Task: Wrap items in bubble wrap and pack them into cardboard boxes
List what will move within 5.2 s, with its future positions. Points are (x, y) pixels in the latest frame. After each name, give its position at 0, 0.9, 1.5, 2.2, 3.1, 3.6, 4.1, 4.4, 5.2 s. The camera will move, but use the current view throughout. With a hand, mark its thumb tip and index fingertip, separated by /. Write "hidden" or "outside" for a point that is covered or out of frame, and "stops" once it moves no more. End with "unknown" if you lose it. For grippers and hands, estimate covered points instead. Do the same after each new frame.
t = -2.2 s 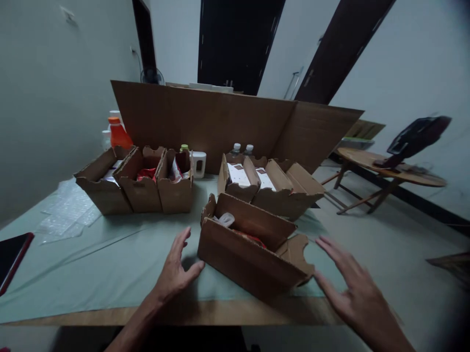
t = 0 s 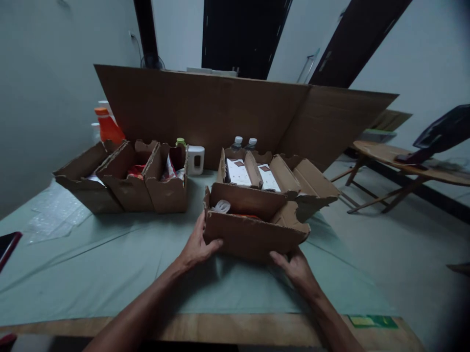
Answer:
cardboard box with red snack packets and white cable: (251, 225) (195, 230) (181, 218) (202, 187) (200, 172) stops
cardboard box with maroon and white pouches: (168, 179) (168, 179) (168, 179) (168, 179) (166, 179) (160, 212) (151, 263) (146, 262) (232, 217)
left hand: (221, 242)/(210, 211) (169, 263)/(157, 236) (185, 294)/(166, 261) (216, 241)/(206, 212) (137, 247)/(142, 237) (119, 245)/(114, 231) (79, 330)/(80, 304) (126, 324)/(108, 293) (193, 239)/(190, 217)
right hand: (272, 252)/(275, 234) (223, 240)/(227, 222) (209, 216)/(213, 199) (223, 215)/(216, 212) (177, 187)/(174, 174) (169, 249)/(158, 249) (205, 241)/(202, 224) (190, 244)/(184, 224) (246, 250)/(256, 234)

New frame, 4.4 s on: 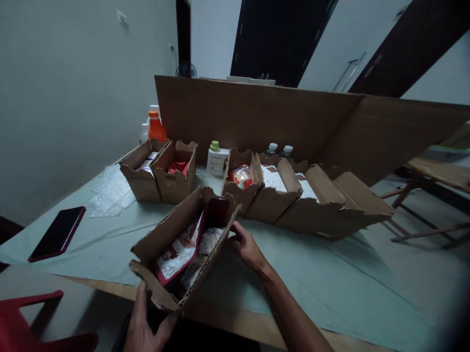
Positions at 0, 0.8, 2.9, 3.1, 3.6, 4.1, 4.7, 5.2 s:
cardboard box with maroon and white pouches: (187, 249) (268, 221) (263, 219) (263, 219) (263, 219) (267, 219) (263, 216) (263, 216)
bubble wrap sheet: (107, 198) (107, 198) (104, 219) (145, 281) (228, 274) (238, 280) (240, 276) (232, 276)
left hand: (172, 300)/(154, 271) (229, 237)/(225, 216) (129, 220)/(131, 224) (182, 251)/(183, 259) (192, 277)/(198, 258) (222, 244)/(217, 215) (218, 264)/(227, 254) (197, 260)/(201, 249)
right hand: (227, 240)/(220, 221) (281, 256)/(291, 243) unknown

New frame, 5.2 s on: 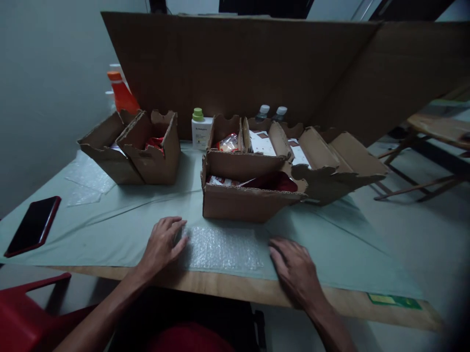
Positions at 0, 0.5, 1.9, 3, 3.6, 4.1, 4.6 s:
bubble wrap sheet: (222, 248) (210, 254) (175, 228) (172, 242) (177, 266) (210, 259) (328, 170)
left hand: (186, 238)/(189, 226) (174, 236)/(179, 219) (169, 256)/(174, 236) (160, 251)/(160, 234) (175, 254)/(176, 256) (192, 240)/(196, 241) (211, 205)/(220, 205)
right hand: (271, 248)/(266, 241) (236, 261)/(235, 237) (191, 246)/(182, 246) (186, 245)/(179, 238) (196, 269)/(194, 252) (228, 267)/(213, 261) (334, 184)/(330, 171)

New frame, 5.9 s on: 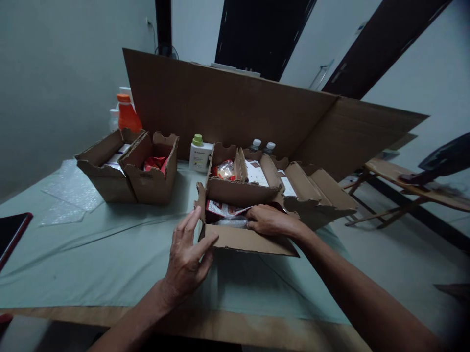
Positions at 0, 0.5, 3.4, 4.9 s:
bubble wrap sheet: (63, 212) (63, 212) (84, 270) (147, 280)
left hand: (206, 243)/(219, 235) (174, 261)/(178, 242) (58, 288)/(76, 276) (198, 241)/(196, 211)
right hand: (249, 224)/(248, 227) (255, 218)/(247, 218) unknown

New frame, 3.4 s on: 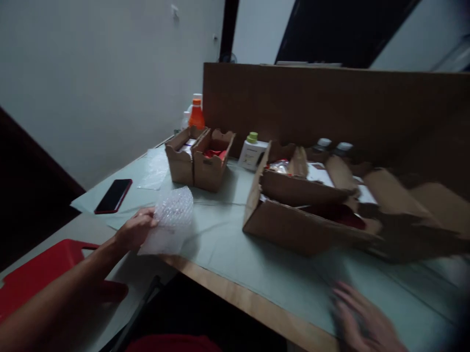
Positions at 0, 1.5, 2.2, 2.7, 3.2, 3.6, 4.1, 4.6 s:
cardboard box with maroon and white pouches: (308, 215) (308, 217) (339, 216) (252, 205) (253, 206) (253, 204) (244, 189) (245, 175)
bubble wrap sheet: (169, 221) (208, 242) stops
left hand: (159, 224)/(166, 222) (249, 229)/(248, 203) (262, 237)/(259, 203) (217, 196)/(216, 172) (221, 203)/(215, 180) (228, 199)/(229, 183) (221, 201)/(226, 181) (225, 207)/(224, 191)

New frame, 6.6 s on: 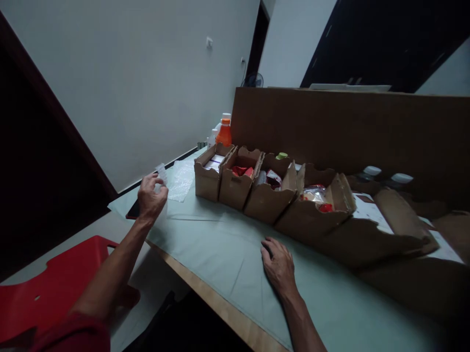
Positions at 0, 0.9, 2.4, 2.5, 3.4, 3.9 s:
bubble wrap sheet: (159, 191) (164, 191) hidden hidden (176, 188) (176, 188)
bubble wrap sheet: (180, 181) (180, 181) (178, 186) (180, 188) (207, 211) (209, 219)
left hand: (161, 188)/(162, 185) (182, 188)/(181, 180) (189, 172)/(187, 171) unknown
right hand: (263, 247)/(259, 242) (263, 245)/(261, 242) (263, 245)/(261, 242) (264, 245)/(261, 243) (281, 202)/(281, 187) (276, 208)/(274, 200)

